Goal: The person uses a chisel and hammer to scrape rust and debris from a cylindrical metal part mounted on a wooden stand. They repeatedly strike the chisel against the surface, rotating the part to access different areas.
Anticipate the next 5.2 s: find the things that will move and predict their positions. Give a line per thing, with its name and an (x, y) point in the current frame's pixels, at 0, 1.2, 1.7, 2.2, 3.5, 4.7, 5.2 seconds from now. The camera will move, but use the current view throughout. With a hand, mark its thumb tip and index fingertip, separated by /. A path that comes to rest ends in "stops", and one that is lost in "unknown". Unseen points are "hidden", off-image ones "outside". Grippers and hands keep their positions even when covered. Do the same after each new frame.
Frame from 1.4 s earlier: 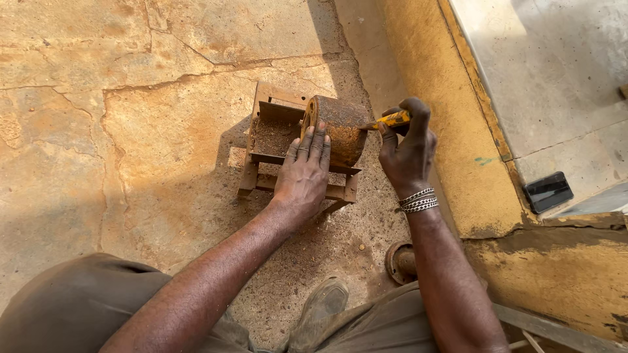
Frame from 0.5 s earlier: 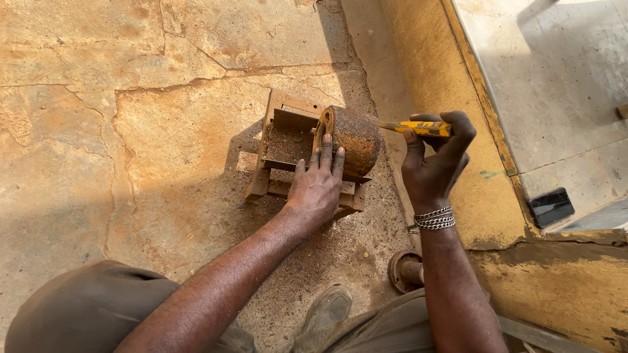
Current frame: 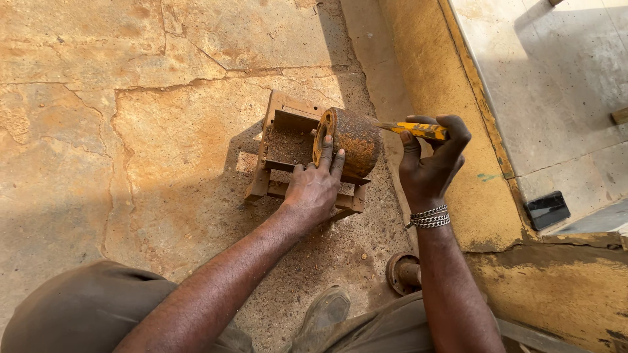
yellow steel chisel: (413, 129) (395, 128) (396, 133) (389, 136) (377, 130) (379, 122) (377, 123)
right hand: (402, 126)/(432, 119) (394, 123)/(422, 109) (393, 130)/(419, 115) (388, 135)/(414, 120) (377, 130)/(399, 113) (378, 115)/(402, 110) (372, 122)/(399, 113)

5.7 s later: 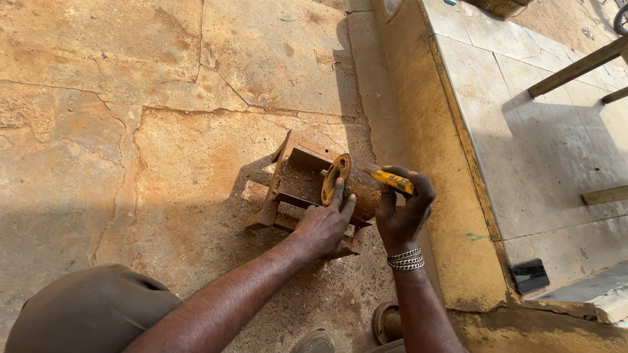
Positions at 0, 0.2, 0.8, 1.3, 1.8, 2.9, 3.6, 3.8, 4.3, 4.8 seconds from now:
yellow steel chisel: (389, 178) (381, 178) (383, 178) (389, 186) (391, 184) (380, 190) (398, 185) (403, 185) (399, 188) (396, 193)
right hand: (382, 179)/(408, 176) (376, 178)/(397, 170) (380, 177)/(403, 174) (385, 184)/(408, 180) (387, 184)/(409, 181) (383, 188)/(401, 182) (390, 186)/(414, 185) (394, 185)/(416, 181) (396, 189)/(413, 183) (396, 193)/(414, 185)

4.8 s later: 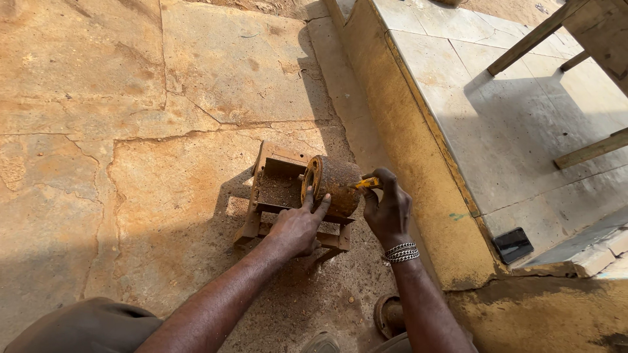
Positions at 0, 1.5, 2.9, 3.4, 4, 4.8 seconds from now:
yellow steel chisel: (364, 183) (361, 176) (357, 166) (381, 178) (392, 182) (384, 179)
left hand: (318, 245)/(329, 193) (310, 235)/(329, 193) (315, 240)/(329, 191) (314, 235)/(329, 190) (306, 229)/(329, 188) (309, 233)/(327, 188)
right hand: (365, 184)/(379, 173) (356, 175)/(376, 172) (351, 164)/(376, 146) (377, 180)/(393, 170) (385, 183)/(406, 180) (375, 180)/(395, 175)

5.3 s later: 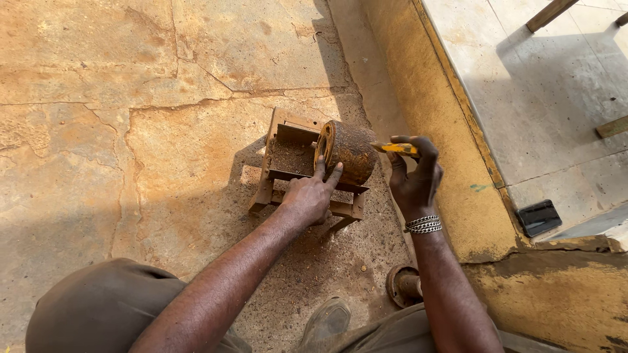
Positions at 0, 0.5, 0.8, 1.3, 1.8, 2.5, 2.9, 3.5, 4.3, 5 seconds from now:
yellow steel chisel: (395, 148) (392, 150) (398, 147) (374, 146) (359, 130) (336, 142) (334, 121) (341, 90) (357, 96) (364, 92)
rusty metal cylinder: (345, 152) (345, 154) (345, 155) (340, 151) (360, 113) (344, 126) (335, 136) stops
left hand: (322, 207)/(340, 164) (317, 204)/(339, 164) (322, 210)/(339, 165) (316, 211)/(331, 163) (354, 150)/(357, 123) (344, 151)/(347, 140) (341, 131)/(343, 115) (344, 99)/(346, 85) (363, 105)/(366, 98) (367, 104)/(365, 94)
right hand: (388, 148)/(407, 142) (387, 151)/(406, 141) (392, 144)/(412, 139) (373, 148)/(393, 134) (358, 134)/(381, 110) (358, 156)/(368, 134) (353, 151)/(360, 143) (345, 143)/(348, 154) stops

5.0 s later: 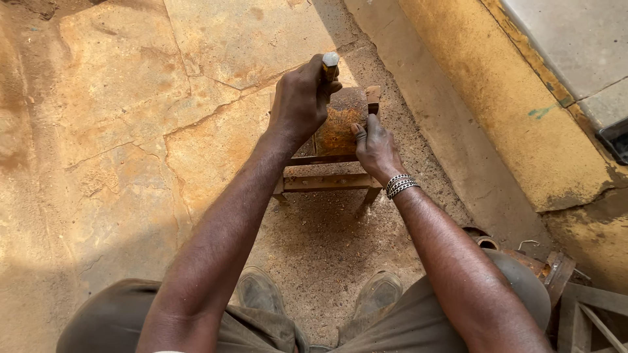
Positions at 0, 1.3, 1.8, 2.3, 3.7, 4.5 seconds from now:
yellow steel chisel: (330, 71) (334, 75) (345, 83) (351, 69) (362, 49) (358, 48)
left hand: (338, 82)/(332, 71) (350, 73)/(347, 66) (359, 80)/(356, 67) (355, 76)/(354, 67) (368, 58)/(364, 48) (366, 53)/(360, 46)
right hand: (354, 127)/(364, 132) (353, 128)/(358, 126) (347, 128)/(356, 126) (359, 132)/(359, 119) stops

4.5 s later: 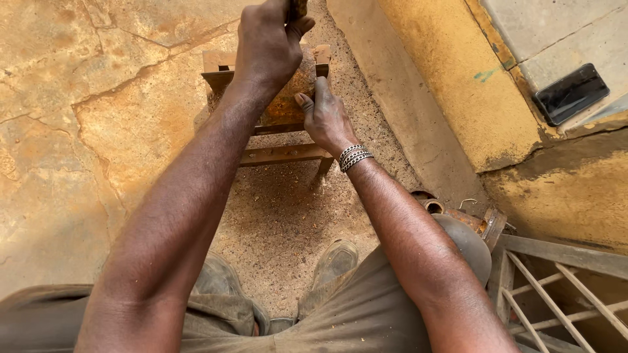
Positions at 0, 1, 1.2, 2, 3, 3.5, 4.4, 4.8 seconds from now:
yellow steel chisel: (298, 9) (270, 3) outside (257, 46) (254, 61) (243, 58) (227, 49) (247, 42)
left hand: (308, 16)/(300, 7) (292, 10)/(284, 8) (291, 1)/outside (266, 34)/(264, 26) (268, 58)/(266, 52) (253, 53)/(250, 48) (249, 50)/(252, 43) (261, 50)/(259, 46)
right hand: (301, 97)/(314, 94) (303, 102)/(313, 95) (301, 103)/(311, 97) (309, 108)/(312, 93) (305, 103)/(314, 94) stops

